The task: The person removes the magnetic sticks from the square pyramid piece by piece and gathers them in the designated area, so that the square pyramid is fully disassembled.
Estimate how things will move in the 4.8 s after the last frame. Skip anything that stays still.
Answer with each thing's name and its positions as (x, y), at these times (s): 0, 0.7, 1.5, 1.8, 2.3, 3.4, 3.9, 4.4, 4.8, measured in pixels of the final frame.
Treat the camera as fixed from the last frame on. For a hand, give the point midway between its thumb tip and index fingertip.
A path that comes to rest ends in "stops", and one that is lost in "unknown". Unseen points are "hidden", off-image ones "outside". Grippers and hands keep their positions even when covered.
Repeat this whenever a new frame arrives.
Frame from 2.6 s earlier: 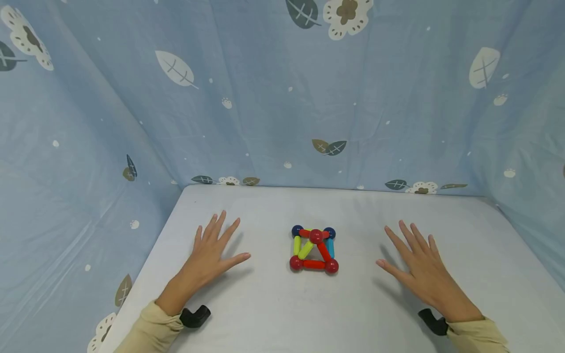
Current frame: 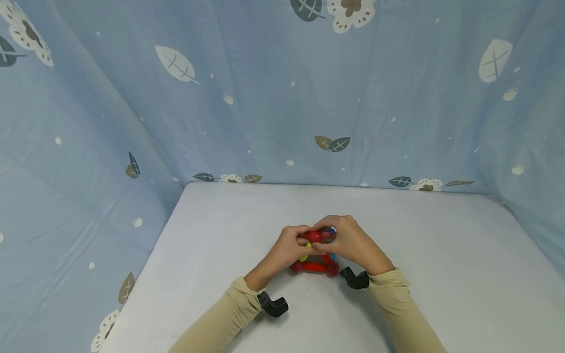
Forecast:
red magnetic ball: (315, 236) (317, 232) (337, 219) (351, 216) (355, 219) stops
right hand: (311, 241) (312, 235) (334, 220) (348, 217) (355, 220) (354, 216) (335, 232) (324, 250) (326, 253)

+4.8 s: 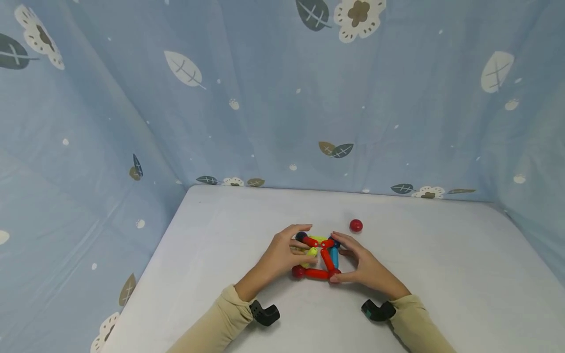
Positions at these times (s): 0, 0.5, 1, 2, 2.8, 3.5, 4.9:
yellow-green magnetic stick: (309, 257) (309, 257) (312, 257) (310, 254) (269, 235) (244, 233) (244, 232)
left hand: (313, 245) (311, 266) (310, 265) (308, 259) (265, 238) (239, 236) (238, 233)

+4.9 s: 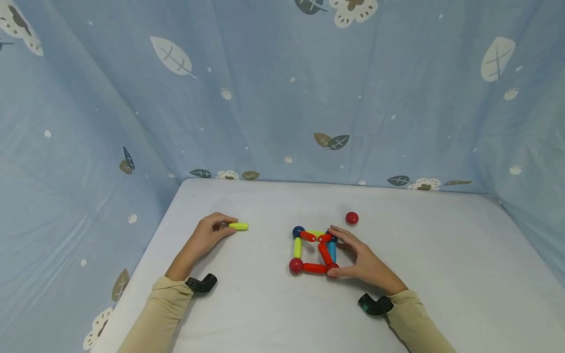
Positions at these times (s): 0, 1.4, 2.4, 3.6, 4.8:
red magnetic stick: (308, 236) (308, 236) (307, 237) (305, 235) (279, 234)
left hand: (232, 228) (292, 233) (306, 240) (303, 240) (276, 239)

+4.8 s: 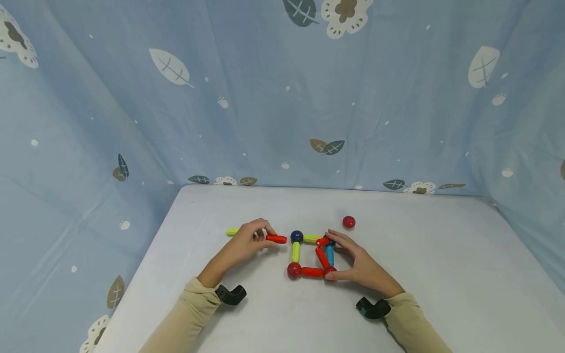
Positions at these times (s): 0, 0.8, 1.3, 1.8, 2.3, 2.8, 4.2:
red magnetic stick: (276, 238) (246, 241) (243, 240) (240, 239) stops
left hand: (274, 244) (243, 245) (239, 244) (235, 243) (233, 242) (231, 242) (305, 254)

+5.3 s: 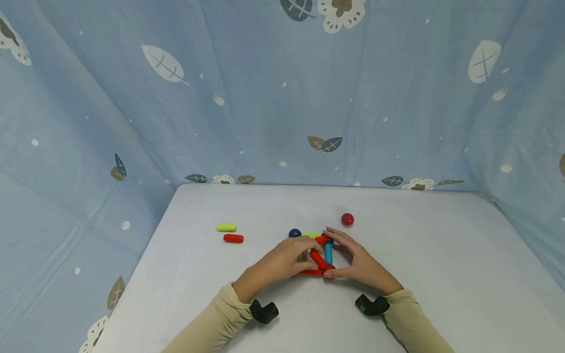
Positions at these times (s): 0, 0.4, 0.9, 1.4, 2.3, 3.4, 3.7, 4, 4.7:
red magnetic stick: (319, 260) (317, 260) (317, 260) (311, 250) (290, 253) (240, 249) stops
left hand: (319, 263) (319, 265) (320, 266) (315, 257) (291, 258) (238, 253) stops

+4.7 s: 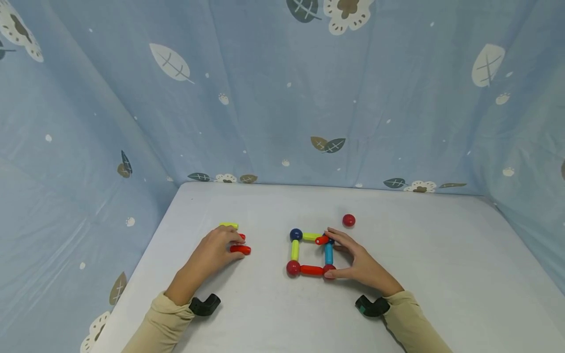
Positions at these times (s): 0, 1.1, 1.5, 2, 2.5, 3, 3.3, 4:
red magnetic stick: (322, 239) (322, 239) (322, 239) (320, 238) (319, 238) (318, 239) (327, 242) (305, 238)
left hand: (240, 251) (310, 244) (321, 245) (317, 242) (319, 242) (319, 245) (325, 247) (301, 242)

